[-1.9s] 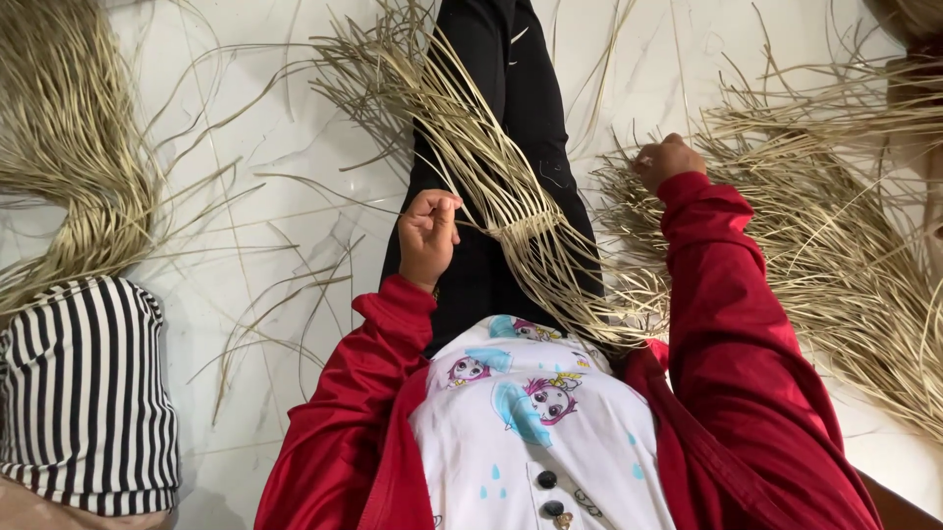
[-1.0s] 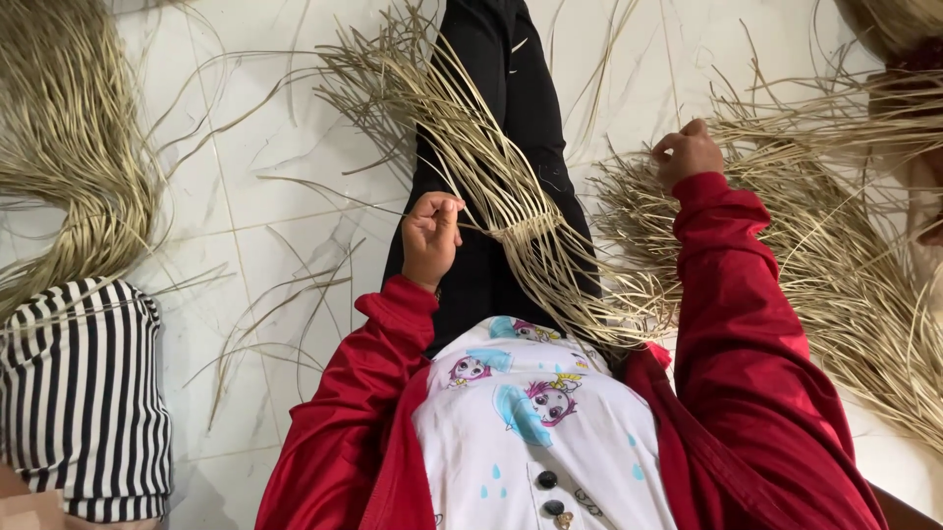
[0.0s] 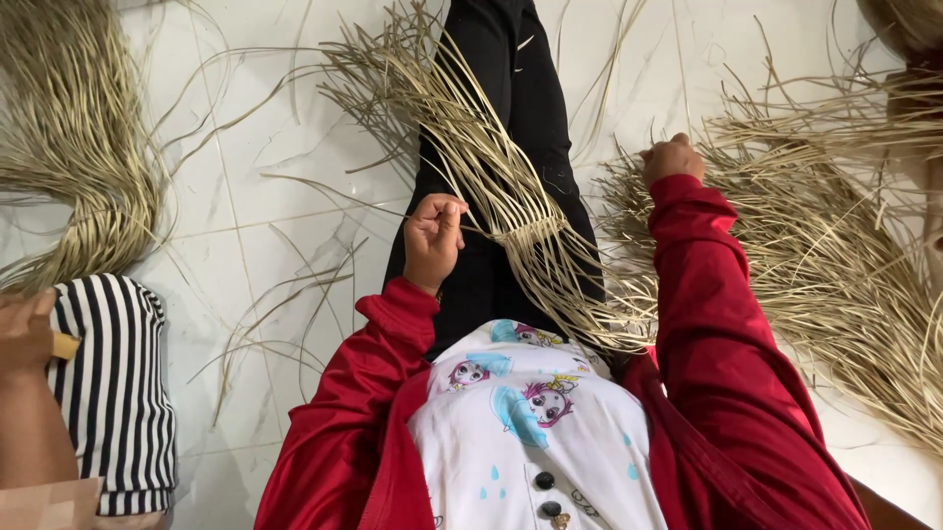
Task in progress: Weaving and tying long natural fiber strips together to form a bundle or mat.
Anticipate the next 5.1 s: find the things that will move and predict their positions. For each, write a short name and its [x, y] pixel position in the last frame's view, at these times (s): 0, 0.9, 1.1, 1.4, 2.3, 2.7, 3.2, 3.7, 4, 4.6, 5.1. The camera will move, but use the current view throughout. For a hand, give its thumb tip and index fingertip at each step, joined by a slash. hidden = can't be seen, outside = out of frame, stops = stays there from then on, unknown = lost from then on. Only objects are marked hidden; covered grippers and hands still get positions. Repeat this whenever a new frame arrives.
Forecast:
long pale fiber strip: hidden hidden hidden hidden [488, 240] [499, 227] [415, 186] [490, 174] [500, 160] [482, 79] [518, 136]
left hand: [451, 204]/[464, 214] [450, 206]/[461, 217] [447, 205]/[458, 215] [492, 199]/[490, 188] [442, 216]/[442, 244] [508, 227]/[477, 248] [119, 273]/[206, 294] [501, 173]/[466, 204] [474, 172]/[474, 204] [422, 92]/[434, 92] [510, 165]/[512, 158]
right hand: [648, 153]/[654, 160] [649, 162]/[649, 161] [646, 150]/[645, 149] [554, 135]/[552, 141] [537, 187]/[531, 183] [496, 230]/[498, 228] [603, 136]/[599, 133] [493, 182]/[503, 185] [544, 126]/[536, 141] [522, 89]/[518, 78] [540, 95]/[525, 86]

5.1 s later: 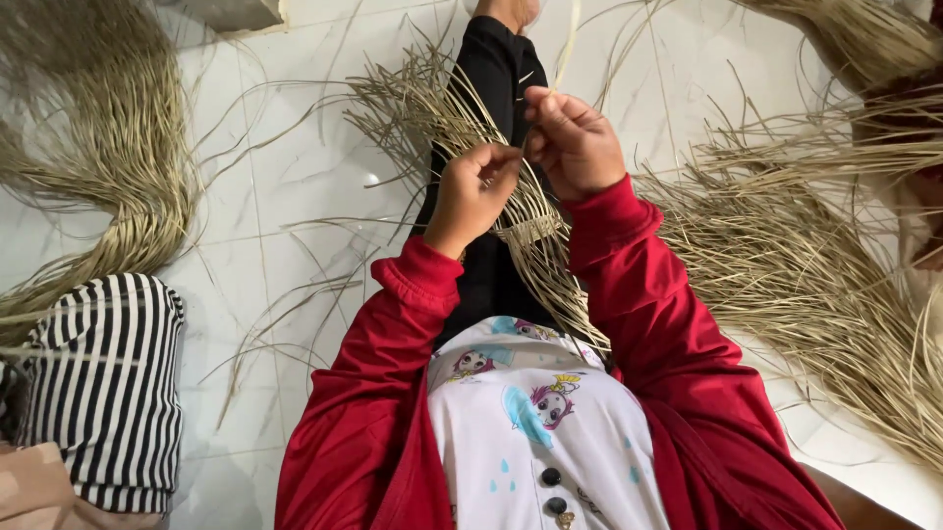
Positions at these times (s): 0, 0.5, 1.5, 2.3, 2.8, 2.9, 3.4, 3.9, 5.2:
long pale fiber strip: [526, 143] [556, 126] [546, 175] [533, 202] [526, 240] [563, 214] [582, 211] [457, 142] [459, 203]
left hand: [518, 170]/[520, 163] [509, 182]/[515, 176] [530, 211]/[529, 229] [509, 237]/[523, 238] [516, 251]/[528, 250] [499, 244]/[508, 246] [347, 228]/[347, 234] [513, 208]/[507, 192] [286, 137]/[280, 133]
right hand: [548, 106]/[534, 97] [572, 114]/[559, 93] [560, 150]/[553, 147] [541, 196]/[515, 183] [535, 221]/[535, 227] [562, 207]/[561, 210] [922, 146]/[916, 142] [514, 197]/[510, 190] [638, 274]/[636, 276]

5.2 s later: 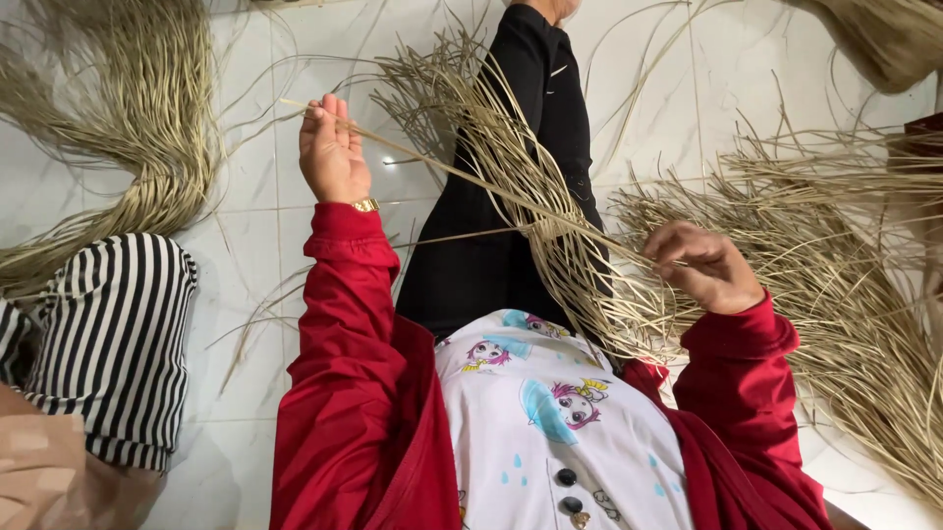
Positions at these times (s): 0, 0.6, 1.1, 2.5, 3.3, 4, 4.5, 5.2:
long pale fiber strip: [486, 185] [495, 146] hidden hidden hidden hidden hidden hidden
long pale fiber strip: hidden hidden hidden hidden [552, 157] [494, 134] [540, 150] [342, 81]
left hand: [316, 103]/[311, 98] [286, 100]/[284, 95] [406, 78]/outside [367, 188]/[370, 141] [539, 154]/[550, 181] [348, 211]/[335, 195] [550, 155]/[515, 166] [170, 51]/[155, 41]
right hand: [663, 274]/[660, 275] [709, 213]/[705, 207] [718, 68]/[717, 68] [640, 208]/[639, 205] [565, 167]/[559, 156] [656, 107]/[651, 108] [553, 165]/[547, 166] [695, 129]/[690, 128]

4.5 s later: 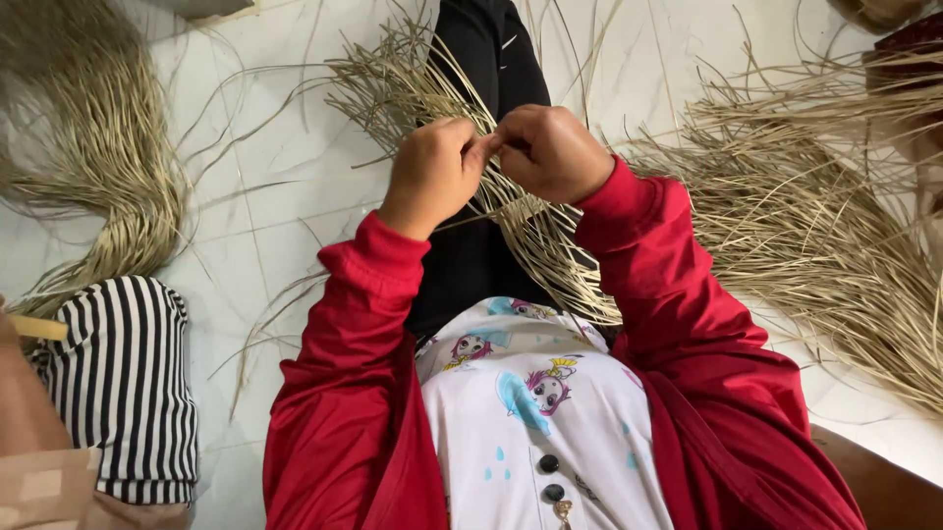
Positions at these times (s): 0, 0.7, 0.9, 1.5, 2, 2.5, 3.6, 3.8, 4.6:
long pale fiber strip: [491, 141] [272, 104] [425, 66] [458, 167] [473, 169] [554, 200] [509, 205] [511, 206] [501, 199]
left hand: [500, 145]/[468, 161] [86, 104]/[66, 97] [441, 90]/[432, 58] [310, 127]/[308, 123] [280, 125]/[278, 117] [536, 240]/[546, 237] [496, 210]/[498, 207] [499, 212]/[501, 209] [501, 209]/[505, 205]
right hand: [506, 155]/[501, 157] [654, 93]/[649, 93] [526, 112]/[521, 63] [619, 217]/[611, 218] [689, 222]/[682, 222] [566, 130]/[562, 145] [525, 208]/[532, 202] [525, 208]/[531, 194] [508, 203]/[513, 207]

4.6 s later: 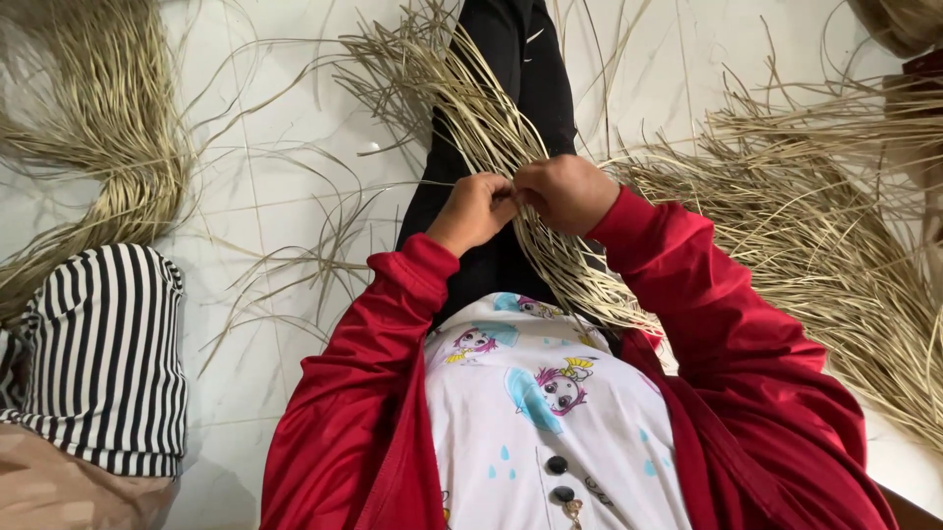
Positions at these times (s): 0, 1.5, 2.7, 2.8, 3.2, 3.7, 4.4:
left hand: [513, 201]/[518, 197] [522, 207]/[523, 207] [522, 214]/[523, 212] [523, 213]/[529, 214] [525, 214]/[529, 217] [529, 215]/[533, 210] [533, 225]/[539, 218]
right hand: [522, 196]/[527, 200] [528, 190]/[531, 194] [536, 219]/[541, 225] [542, 214]/[543, 219] [532, 216]/[542, 213] [537, 213]/[541, 205] [549, 212]/[552, 206]

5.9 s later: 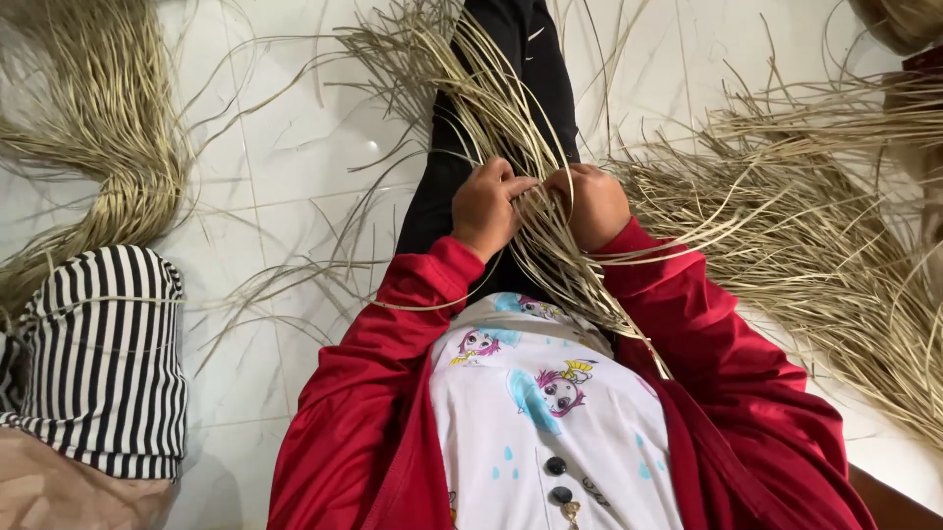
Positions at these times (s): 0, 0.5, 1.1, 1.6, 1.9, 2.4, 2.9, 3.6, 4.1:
left hand: [535, 195]/[535, 186] [538, 199]/[536, 196] [539, 206]/[537, 197] [531, 216]/[538, 203] [538, 216]/[544, 202] [543, 219]/[548, 203] [546, 196]/[540, 195] [537, 160]/[553, 164] [505, 115]/[504, 113]
right hand: [548, 193]/[549, 189] [545, 205]/[547, 199] [555, 212]/[552, 204] [552, 215]/[552, 214] [549, 197]/[553, 187] [560, 189]/[568, 188] [561, 222]/[565, 224] [517, 197]/[530, 199] [607, 321]/[610, 326]

